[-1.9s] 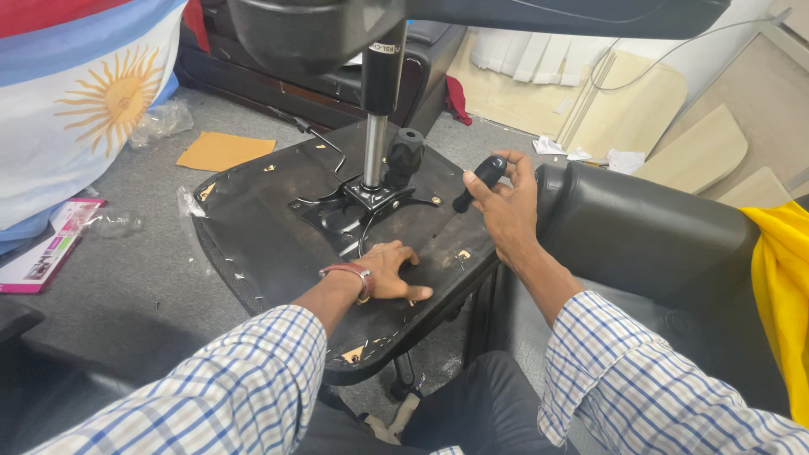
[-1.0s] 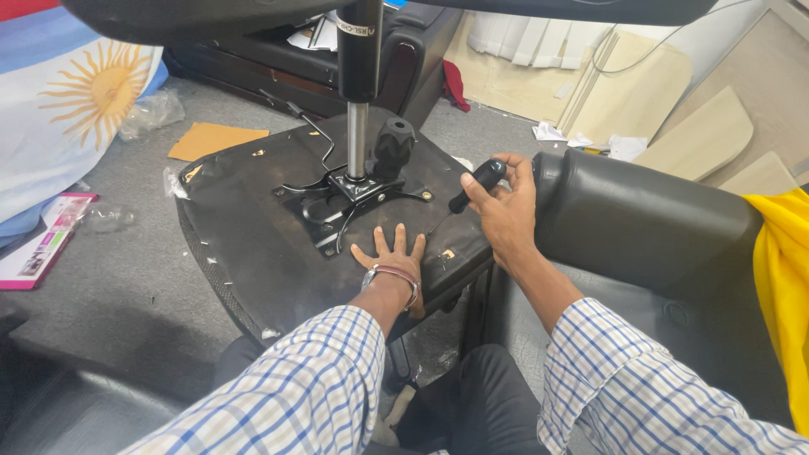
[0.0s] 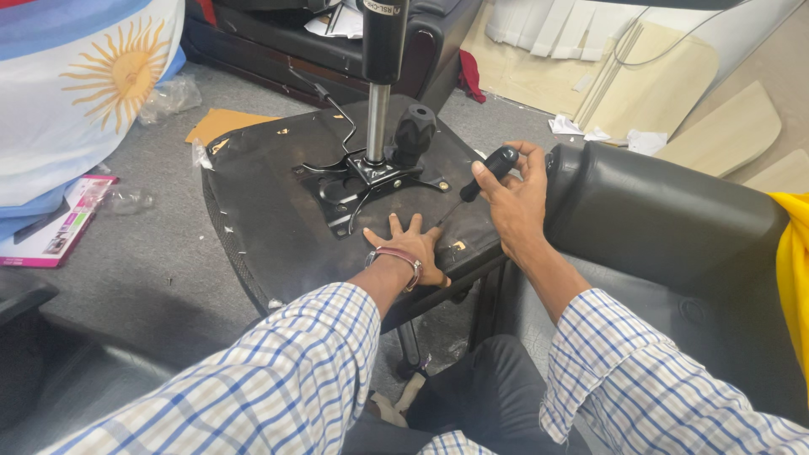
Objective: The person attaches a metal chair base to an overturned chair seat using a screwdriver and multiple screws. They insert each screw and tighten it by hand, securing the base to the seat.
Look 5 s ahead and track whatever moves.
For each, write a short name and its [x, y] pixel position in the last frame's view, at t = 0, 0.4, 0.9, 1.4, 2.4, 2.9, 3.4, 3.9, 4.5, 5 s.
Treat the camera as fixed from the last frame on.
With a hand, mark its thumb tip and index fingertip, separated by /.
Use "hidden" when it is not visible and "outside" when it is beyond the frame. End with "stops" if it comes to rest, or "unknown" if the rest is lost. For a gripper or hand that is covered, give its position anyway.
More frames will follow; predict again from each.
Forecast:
black-handled screwdriver: [482, 179] [484, 179] [486, 176] [495, 178] [492, 168] [481, 176] [473, 179] [465, 175] [459, 175] [458, 175]
black chair seat with wheeled base: [358, 205] [354, 199] [355, 194] [357, 188] [358, 205] [364, 198] stops
left hand: [446, 287]/[437, 230] [446, 263]/[435, 226] [450, 267]/[427, 205] [444, 268]/[428, 206] [404, 298]/[418, 237] [368, 296]/[408, 242] [412, 282]/[407, 233] [413, 286]/[419, 222] [414, 288]/[420, 224] [414, 292]/[420, 227]
right hand: [476, 168]/[505, 150] [478, 166]/[508, 145] [482, 163]/[511, 143] [490, 167]/[520, 145] [487, 158]/[519, 136] [476, 165]/[507, 146] [467, 166]/[498, 146] [453, 164]/[478, 136] stops

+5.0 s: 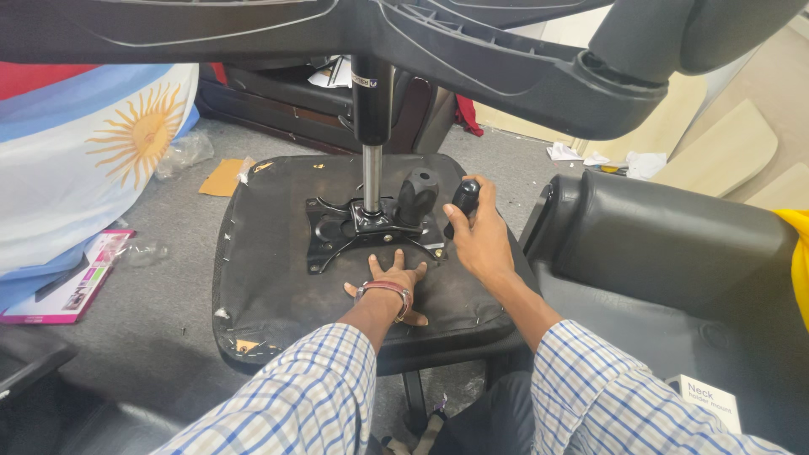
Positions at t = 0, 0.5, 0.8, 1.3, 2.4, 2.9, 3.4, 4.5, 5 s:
black-handled screwdriver: [458, 215] [460, 216] [464, 214] [467, 216] [465, 215] [463, 213] [463, 213] [467, 213] [474, 210]
right hand: [448, 208]/[469, 179] [452, 207]/[474, 181] [454, 206]/[478, 180] [461, 208]/[485, 182] [456, 207]/[481, 180] [454, 205]/[477, 179] [453, 206]/[474, 180] [459, 204]/[480, 179] [470, 199]/[492, 173]

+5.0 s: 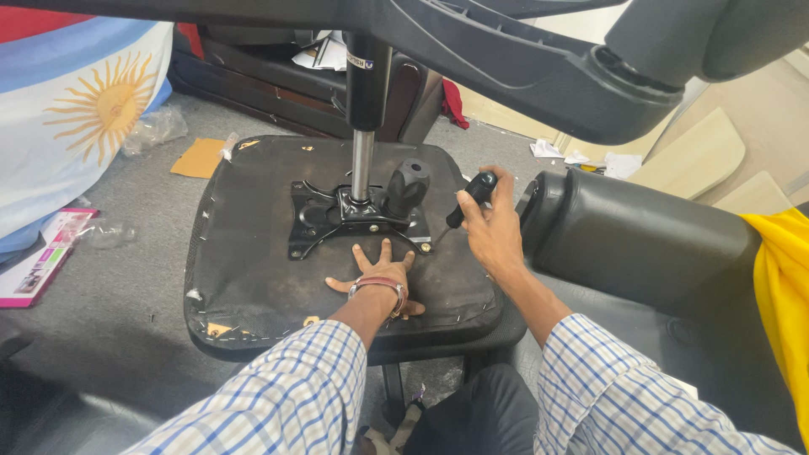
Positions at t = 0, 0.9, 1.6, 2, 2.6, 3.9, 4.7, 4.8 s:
black-handled screwdriver: [465, 206] [454, 212] stops
right hand: [461, 195]/[485, 169] [448, 200]/[471, 175] [445, 201]/[467, 174] [445, 200]/[466, 174] [449, 200]/[469, 172] [445, 201]/[464, 174] [440, 204]/[457, 175] [440, 204]/[457, 175]

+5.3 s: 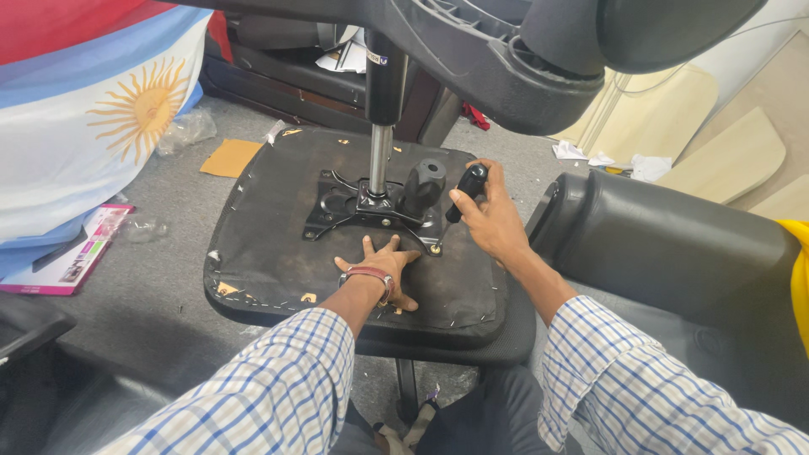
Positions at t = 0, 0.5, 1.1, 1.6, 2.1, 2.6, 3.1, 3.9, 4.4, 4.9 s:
black-handled screwdriver: [463, 200] [461, 200] [462, 199] [461, 202] [458, 204] [450, 208] [443, 214] [442, 212] [444, 208] [443, 205]
black chair seat with wheeled base: [370, 227] [370, 227] [364, 229] [365, 230] [365, 230] [357, 236] stops
left hand: [411, 314]/[418, 255] [416, 308]/[417, 256] [409, 291]/[424, 246] [407, 291]/[427, 249] [402, 294]/[428, 248] [397, 301]/[420, 253] [409, 302]/[419, 258] [419, 296]/[424, 254] [418, 294]/[424, 252] [410, 298]/[424, 251]
right hand: [455, 194]/[471, 166] [453, 194]/[471, 165] [455, 195]/[472, 169] [454, 196]/[472, 169] [451, 196]/[469, 170] [444, 197]/[461, 175] [427, 198]/[451, 184] [426, 191]/[453, 170] [431, 188]/[457, 169] [432, 186]/[457, 174]

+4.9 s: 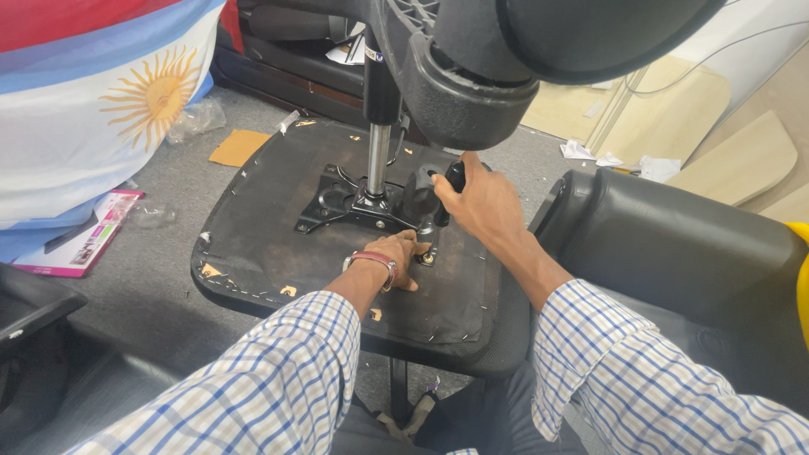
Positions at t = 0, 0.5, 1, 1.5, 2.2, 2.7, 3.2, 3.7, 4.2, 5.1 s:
right hand: [437, 180]/[462, 169] [438, 185]/[462, 162] [442, 183]/[464, 161] [443, 182]/[466, 154] [442, 180]/[465, 159] [441, 181]/[464, 156] [433, 188]/[449, 171] [417, 184]/[439, 186] [434, 189]/[446, 180] [431, 199]/[478, 209]

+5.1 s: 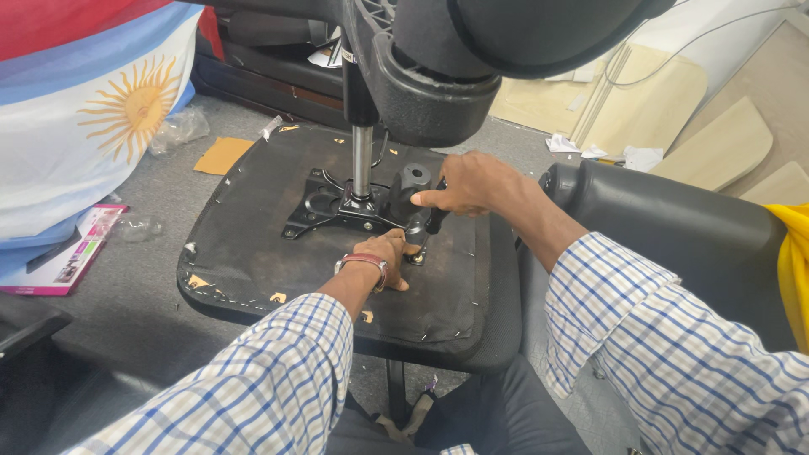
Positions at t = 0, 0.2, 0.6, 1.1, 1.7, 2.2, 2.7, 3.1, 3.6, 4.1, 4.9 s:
left hand: [405, 291]/[413, 249] [407, 291]/[412, 249] [406, 291]/[419, 249] [435, 246]/[426, 227] [437, 243]/[431, 235] [436, 246]/[424, 231] [435, 245]/[433, 242] stops
right hand: [417, 200]/[465, 208] [425, 214]/[449, 208] [447, 220]/[435, 204] [454, 219]/[429, 210] [427, 188]/[457, 188] [451, 215]/[437, 196] [415, 201]/[427, 173] [427, 191]/[466, 200] [447, 211]/[440, 197] [423, 206]/[437, 185] [454, 215]/[438, 198]

